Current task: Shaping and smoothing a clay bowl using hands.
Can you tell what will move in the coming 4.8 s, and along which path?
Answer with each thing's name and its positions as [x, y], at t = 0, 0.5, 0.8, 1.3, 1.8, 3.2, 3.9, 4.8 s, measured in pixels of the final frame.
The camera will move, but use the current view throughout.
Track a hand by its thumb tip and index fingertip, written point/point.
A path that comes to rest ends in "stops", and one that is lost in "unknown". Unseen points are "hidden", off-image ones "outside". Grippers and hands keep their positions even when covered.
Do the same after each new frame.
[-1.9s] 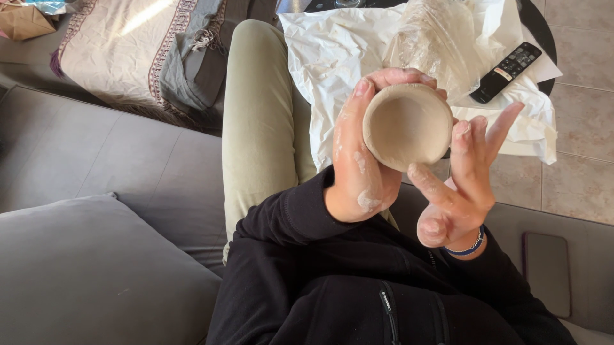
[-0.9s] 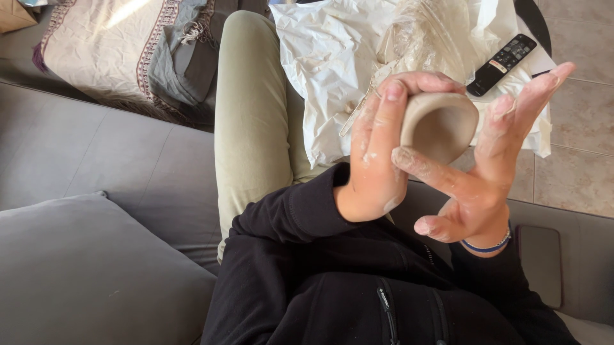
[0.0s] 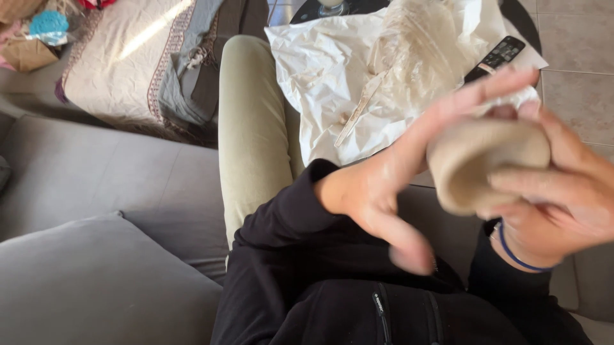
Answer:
small beige clay bowl: [487, 165] [488, 189] [489, 207] [489, 210] [497, 196] [503, 182] [493, 169] [480, 103]
left hand: [400, 258]/[499, 82] [463, 203]/[494, 143] [451, 221]/[487, 158] [443, 224]/[478, 168] [435, 212]/[471, 150] [431, 202]/[466, 157] [444, 190]/[449, 157] [475, 163]/[463, 82]
right hand: [483, 211]/[504, 164] [481, 231]/[499, 196] [496, 229]/[518, 199] [493, 248]/[570, 184] [540, 245]/[610, 182] [529, 210]/[579, 173] [527, 228]/[540, 174] [518, 127]/[526, 112]

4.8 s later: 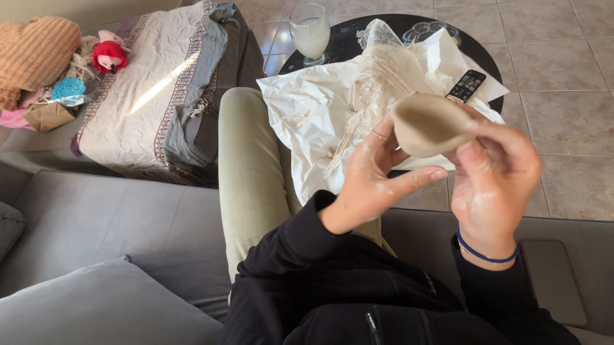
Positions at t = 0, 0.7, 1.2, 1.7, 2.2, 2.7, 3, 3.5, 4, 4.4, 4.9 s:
small beige clay bowl: [433, 126] [389, 183] [393, 191] [395, 154] [407, 156] [423, 173] [414, 175] [405, 189] [379, 176] [396, 162] [407, 171]
left hand: [438, 178]/[417, 109] [417, 183]/[375, 145] [419, 187]/[388, 152] [405, 146]/[378, 117] [432, 167]/[404, 123] [431, 169]/[425, 133] [431, 190]/[418, 141] [431, 214]/[415, 154] [410, 164]/[375, 134] [430, 186]/[371, 120] [432, 192]/[412, 135]
right hand: [468, 144]/[471, 130] [396, 241]/[386, 204] [470, 233]/[434, 173] [395, 229]/[401, 175] [459, 207]/[448, 173] [383, 179]/[426, 134] [377, 198]/[423, 139] [436, 209]/[491, 164] [392, 214]/[400, 163] [394, 188]/[409, 159] [398, 209]/[418, 175]

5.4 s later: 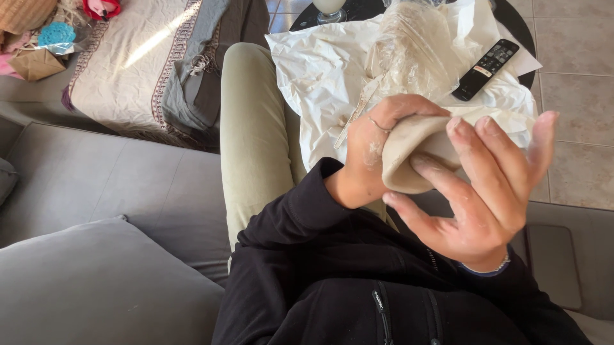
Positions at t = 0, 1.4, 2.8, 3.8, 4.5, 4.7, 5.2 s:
small beige clay bowl: [422, 153] [425, 166] [420, 157] [446, 164] [447, 168] [445, 169] [433, 174]
left hand: [447, 155]/[430, 113] [441, 186]/[443, 137] [441, 182]/[439, 129] [446, 167]/[454, 129] [452, 182]/[461, 131] [449, 175]/[461, 135] [449, 188]/[448, 134]
right hand: [394, 190]/[421, 159] [410, 193]/[490, 117] [515, 180]/[607, 155] [415, 227]/[438, 205] [419, 184]/[442, 174] [438, 214]/[449, 197] [416, 222]/[435, 185]

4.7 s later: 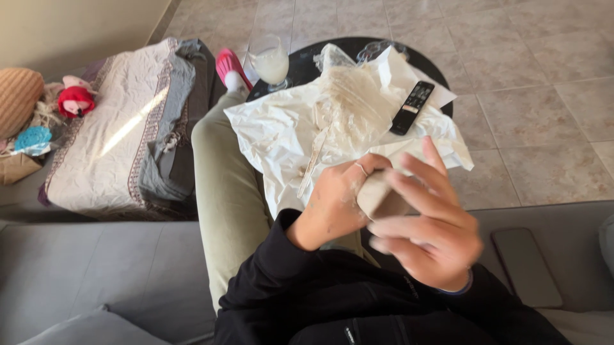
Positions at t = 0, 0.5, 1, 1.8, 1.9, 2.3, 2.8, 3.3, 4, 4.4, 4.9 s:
small beige clay bowl: [383, 197] [370, 204] [370, 209] [373, 227] [369, 226] [368, 229] [363, 229] [368, 219] [358, 212] [384, 221] [364, 206]
left hand: [388, 202]/[387, 168] [387, 214]/[372, 169] [387, 222]/[374, 180] [390, 260]/[382, 200] [387, 260]/[378, 202] [384, 258]/[380, 204] [381, 252]/[376, 206] [380, 249]/[377, 193] [377, 232]/[368, 182] [399, 234]/[394, 191] [379, 234]/[368, 175]
right hand: [372, 241]/[378, 223] [360, 251]/[369, 215] [355, 235]/[364, 228] [395, 257]/[400, 231] [386, 249]/[403, 199] [410, 243]/[431, 217] [417, 238]/[436, 243] [373, 244]/[386, 213] [366, 274]/[433, 218] [341, 244]/[414, 181] [347, 224]/[422, 184]

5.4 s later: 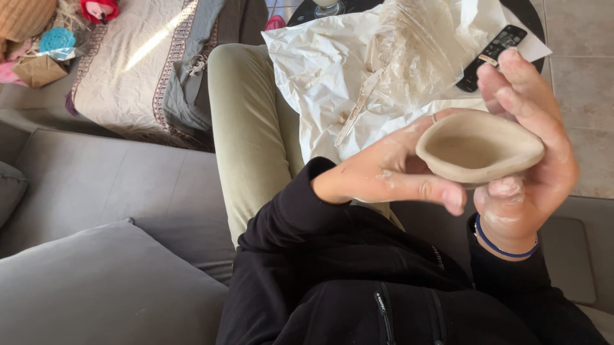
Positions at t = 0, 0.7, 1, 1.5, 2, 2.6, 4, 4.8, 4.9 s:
small beige clay bowl: [479, 147] [478, 160] [502, 186] [535, 176] [464, 195] [466, 196] [447, 178] [454, 213] [458, 215]
left hand: [452, 201]/[478, 121] [456, 199]/[460, 122] [465, 201]/[454, 169] [468, 184]/[460, 134] [461, 215]/[478, 140] [454, 242]/[480, 158] [465, 208]/[461, 143] [468, 234]/[486, 173] [467, 226]/[487, 174]
right hand: [505, 182]/[507, 91] [477, 219]/[549, 91] [424, 228]/outside [471, 190]/outside [415, 229]/[492, 131] [428, 254]/[495, 137] [500, 283]/[444, 218] [552, 268]/[475, 191] [551, 263]/[478, 189]

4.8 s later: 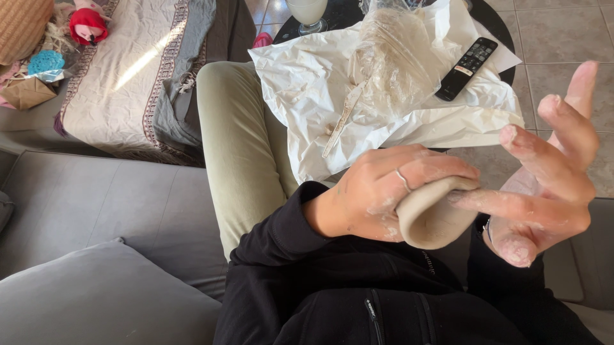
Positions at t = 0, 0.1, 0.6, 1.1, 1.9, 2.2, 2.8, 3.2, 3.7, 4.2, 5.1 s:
small beige clay bowl: [437, 212] [441, 213] [443, 209] [440, 195] [421, 171] [418, 168] [413, 183] [448, 150] [481, 157] [451, 133] [444, 186]
left hand: [452, 231]/[465, 171] [452, 223]/[466, 172] [444, 222]/[475, 166] [449, 212]/[463, 158] [438, 166]/[429, 118] [439, 159]/[419, 116] [444, 227]/[440, 146] [444, 256]/[380, 85] [455, 179]/[480, 161] [444, 169]/[454, 144] [422, 217]/[424, 121]
right hand: [531, 260]/[458, 189] [530, 256]/[461, 187] [504, 247]/[455, 180] [508, 247]/[441, 184] [460, 240]/[417, 165] [464, 275]/[409, 177] [460, 255]/[462, 168] [487, 165]/[455, 101] [513, 119]/[487, 105] [503, 123]/[465, 99] [485, 155]/[479, 125]

